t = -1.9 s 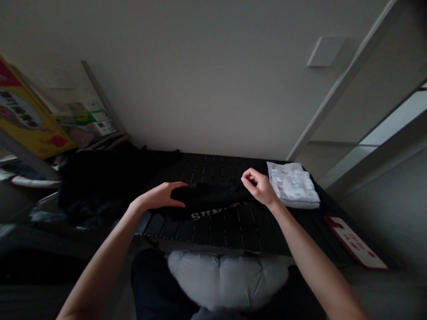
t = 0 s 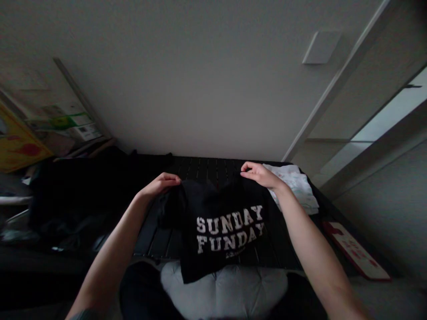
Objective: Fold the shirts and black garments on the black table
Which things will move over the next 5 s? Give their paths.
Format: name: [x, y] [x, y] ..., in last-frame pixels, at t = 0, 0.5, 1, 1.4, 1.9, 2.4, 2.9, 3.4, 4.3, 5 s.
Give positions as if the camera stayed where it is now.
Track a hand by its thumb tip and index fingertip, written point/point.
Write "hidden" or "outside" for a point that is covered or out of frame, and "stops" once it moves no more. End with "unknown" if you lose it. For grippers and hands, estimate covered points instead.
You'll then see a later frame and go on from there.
black "Sunday Funday" T-shirt: [217, 226] [214, 191] [214, 197] [215, 200] [213, 200] [212, 201] [220, 200] [224, 201] stops
left hand: [178, 182]/[177, 187] [194, 194]/[192, 182] [192, 217]/[193, 203] [199, 205]/[197, 195] [184, 190]/[177, 185] [183, 184]/[185, 176] [201, 176]/[206, 166] [224, 190]/[223, 177] [213, 228]/[215, 225] [220, 219]/[220, 206]
right hand: [241, 173]/[245, 173] [234, 185]/[237, 179] [242, 213]/[235, 204] [231, 206]/[233, 197] [240, 196]/[247, 191] [213, 211]/[213, 196] [200, 232]/[202, 213] [201, 232]/[203, 216] [228, 223]/[235, 210] [243, 193]/[248, 187]

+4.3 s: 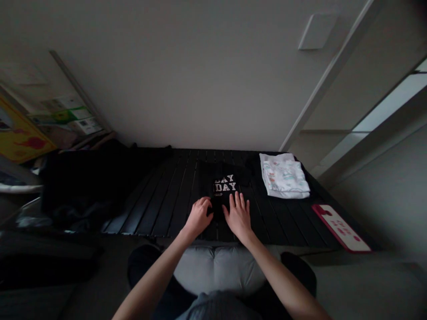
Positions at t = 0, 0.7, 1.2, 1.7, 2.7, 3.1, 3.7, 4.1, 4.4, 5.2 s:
black "Sunday Funday" T-shirt: [220, 192] [222, 190] [217, 189] [211, 192] [209, 198] [208, 199] [209, 200] [210, 201] [210, 192] [213, 195]
left hand: [210, 212]/[212, 209] [217, 204]/[217, 192] [215, 205]/[216, 193] [214, 206]/[214, 194] [197, 220]/[203, 217] [193, 221]/[198, 217] [194, 228]/[200, 218] [198, 215]/[202, 208] [197, 174]/[196, 172] [202, 183]/[201, 182]
right hand: [224, 207]/[231, 196] [239, 181]/[244, 176] [230, 175]/[231, 163] [205, 179]/[205, 173] [217, 221]/[205, 215] [216, 223]/[212, 210] [220, 221]/[213, 217] [222, 214]/[218, 212] [218, 177]/[218, 171] [224, 192]/[224, 191]

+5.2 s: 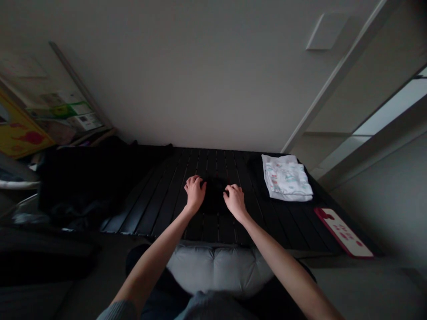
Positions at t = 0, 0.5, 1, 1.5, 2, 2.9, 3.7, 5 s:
black "Sunday Funday" T-shirt: [215, 196] [213, 195] [213, 195] [213, 194] [211, 193] [286, 179] stops
left hand: [203, 184]/[203, 182] [204, 190]/[208, 184] [207, 195]/[202, 183] [206, 197]/[200, 185] [198, 184]/[193, 176] [194, 185]/[190, 180] [194, 187]/[191, 180] [119, 194]/[122, 191]
right hand: [226, 192]/[225, 192] [223, 187]/[222, 183] [223, 178]/[221, 179] [228, 182]/[229, 178] [224, 193]/[227, 185] [295, 173]/[299, 167] [282, 176]/[284, 166] [231, 193]/[230, 192]

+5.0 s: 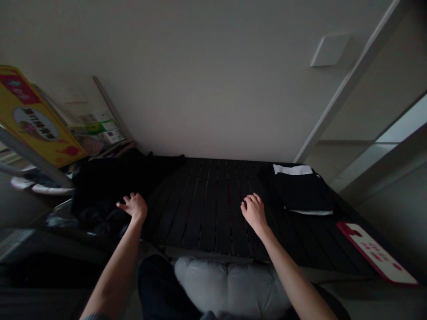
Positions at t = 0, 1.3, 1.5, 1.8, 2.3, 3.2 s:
plain black shirt with white neck tag: [112, 187] [203, 207] [204, 207] [206, 209] [205, 212] [211, 216]
left hand: [138, 200]/[140, 198] [194, 204]/[196, 197] [177, 208]/[174, 200] [184, 213]/[184, 210] [209, 239]/[213, 236] [211, 249]/[213, 237]
right hand: [244, 202]/[243, 201] [261, 207]/[254, 200] [268, 209]/[260, 202] [262, 207]/[257, 193] [218, 229]/[214, 229] [216, 248]/[212, 235]

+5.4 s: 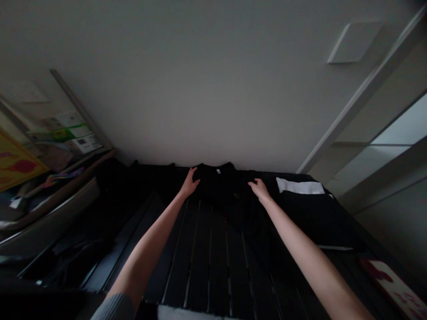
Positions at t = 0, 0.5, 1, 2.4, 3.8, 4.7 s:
plain black shirt with white neck tag: [223, 194] [225, 196] [230, 194] [212, 249] [209, 239] [203, 235]
left hand: [199, 180]/[197, 168] [201, 204]/[202, 203] [218, 210]/[219, 203] [135, 314]/[143, 302] [166, 198]/[159, 192] [161, 192]/[156, 185]
right hand: [249, 181]/[252, 178] [245, 211]/[256, 207] [262, 213]/[258, 207] [241, 290]/[244, 255] [231, 245]/[232, 225] [236, 187]/[231, 176]

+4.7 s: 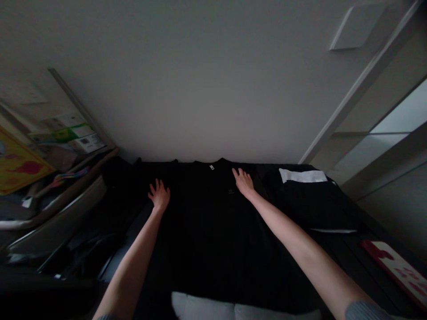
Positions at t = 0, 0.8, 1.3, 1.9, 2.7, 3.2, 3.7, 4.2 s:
plain black shirt with white neck tag: [210, 227] [230, 228] [234, 231] [233, 234] [247, 239] [248, 239] [245, 235] [243, 235]
left hand: [167, 188]/[161, 181] [205, 175]/[203, 159] [223, 193]/[223, 179] [194, 240]/[189, 237] [231, 288]/[227, 282] [228, 255]/[225, 240] [227, 246]/[223, 226] [226, 247]/[223, 225]
right hand: [240, 180]/[235, 169] [236, 196]/[237, 186] [236, 196]/[238, 186] [240, 196]/[242, 188] [259, 203]/[265, 194] [256, 200]/[264, 190] [255, 181]/[265, 172] [245, 163]/[246, 163]

